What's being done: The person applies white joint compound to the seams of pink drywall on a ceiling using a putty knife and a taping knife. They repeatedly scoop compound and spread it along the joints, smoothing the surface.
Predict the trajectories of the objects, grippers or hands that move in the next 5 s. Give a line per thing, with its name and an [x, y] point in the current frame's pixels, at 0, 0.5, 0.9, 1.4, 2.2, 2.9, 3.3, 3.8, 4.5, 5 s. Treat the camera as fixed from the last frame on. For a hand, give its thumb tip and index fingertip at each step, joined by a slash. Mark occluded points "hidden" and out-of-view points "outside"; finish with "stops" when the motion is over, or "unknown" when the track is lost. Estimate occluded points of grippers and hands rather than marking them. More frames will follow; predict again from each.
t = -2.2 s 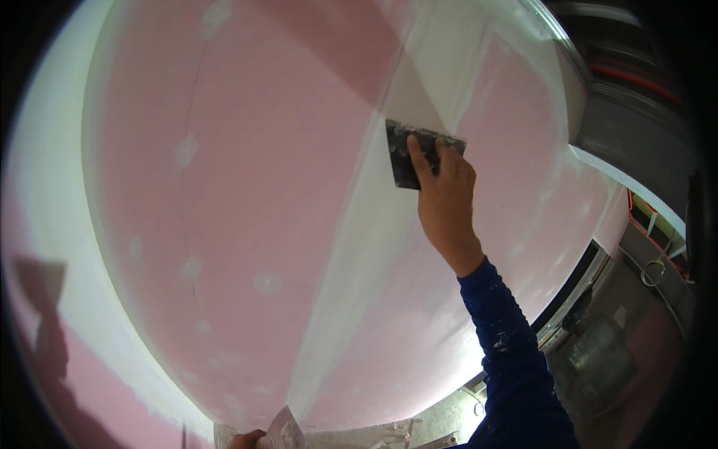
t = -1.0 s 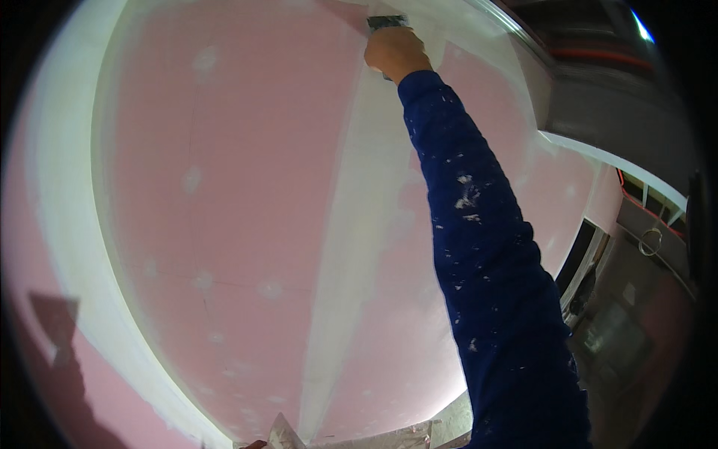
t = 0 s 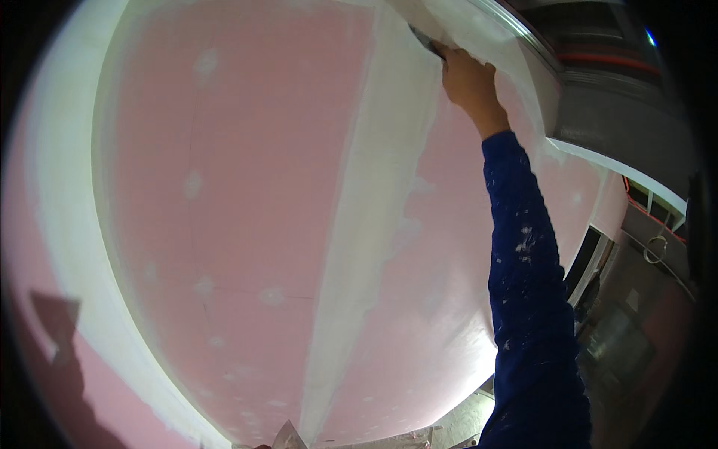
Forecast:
dark rectangular scraper blade: [429, 43] [410, 132] [414, 135] [450, 64] [420, 299] [361, 409] [447, 69] [430, 36] [404, 171] [431, 273]
triangular metal putty knife: [287, 438] [292, 434] [297, 442] [302, 446] [316, 434] [304, 428] [305, 429] [299, 425] [298, 423] [304, 381]
left hand: outside/[268, 447] outside/[273, 440] outside/[278, 448] outside/[284, 448] outside/[296, 441] outside/[288, 436] outside/[289, 436] [296, 448]/[285, 429] outside/[283, 432] [284, 411]/[272, 388]
right hand: [448, 62]/[437, 44] [420, 156]/[408, 121] [436, 156]/[425, 128] [458, 78]/[449, 61] [425, 314]/[410, 293] [373, 406]/[352, 394] [466, 95]/[449, 66] [448, 55]/[430, 27] [411, 192]/[394, 161] [441, 284]/[411, 269]

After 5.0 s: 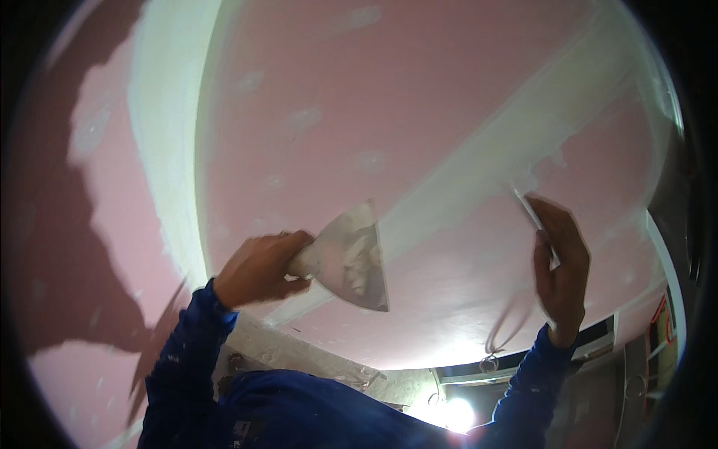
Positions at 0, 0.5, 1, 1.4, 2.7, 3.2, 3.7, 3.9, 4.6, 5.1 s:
dark rectangular scraper blade: [536, 224] [470, 255] [475, 263] [599, 73] [562, 115] [498, 182] [446, 255] [593, 85] [586, 52] [534, 122]
triangular metal putty knife: [342, 258] [382, 265] [390, 232] [345, 242] [322, 250] [330, 251] [324, 252] [313, 266] [290, 286] [302, 290]
left hand: [303, 279]/[307, 249] [327, 268]/[347, 235] [337, 251]/[347, 220] [307, 268]/[309, 237] [296, 274]/[297, 245] [304, 275]/[306, 246] [313, 279]/[314, 245] [292, 292]/[294, 262] [272, 308]/[277, 278] [279, 310]/[287, 281]
right hand: [535, 241]/[527, 209] [473, 293]/[444, 289] [486, 292]/[451, 280] [613, 99]/[601, 66] [556, 128]/[551, 93] [491, 208]/[485, 169] [441, 276]/[422, 245] [602, 111]/[599, 72] [591, 80]/[583, 39] [524, 140]/[523, 97]

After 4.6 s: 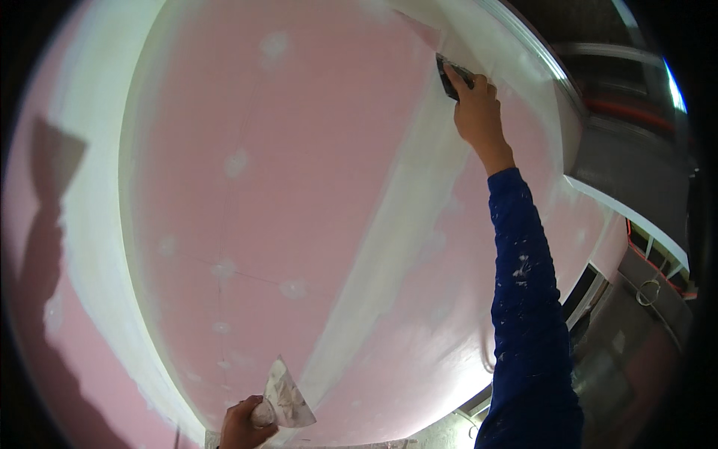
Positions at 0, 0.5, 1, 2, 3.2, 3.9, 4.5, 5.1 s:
dark rectangular scraper blade: [453, 77] [428, 172] [389, 318] [341, 417] [362, 404] [338, 413] [359, 393] [363, 408]
triangular metal putty knife: [283, 401] [294, 400] [305, 398] [294, 398] [315, 418] [299, 398] [298, 406] [300, 412]
left hand: [276, 424]/[268, 398] [283, 424]/[277, 398] [302, 422]/[286, 404] [299, 425]/[278, 410] [303, 437]/[299, 424] [298, 421]/[287, 410] [289, 423]/[283, 402] [289, 428]/[285, 407]
right hand: [466, 100]/[447, 66] [426, 192]/[410, 156] [398, 329]/[378, 307] [349, 411]/[343, 404] [364, 410]/[362, 400] [341, 417]/[337, 405] [372, 392]/[364, 385] [374, 407]/[370, 400]

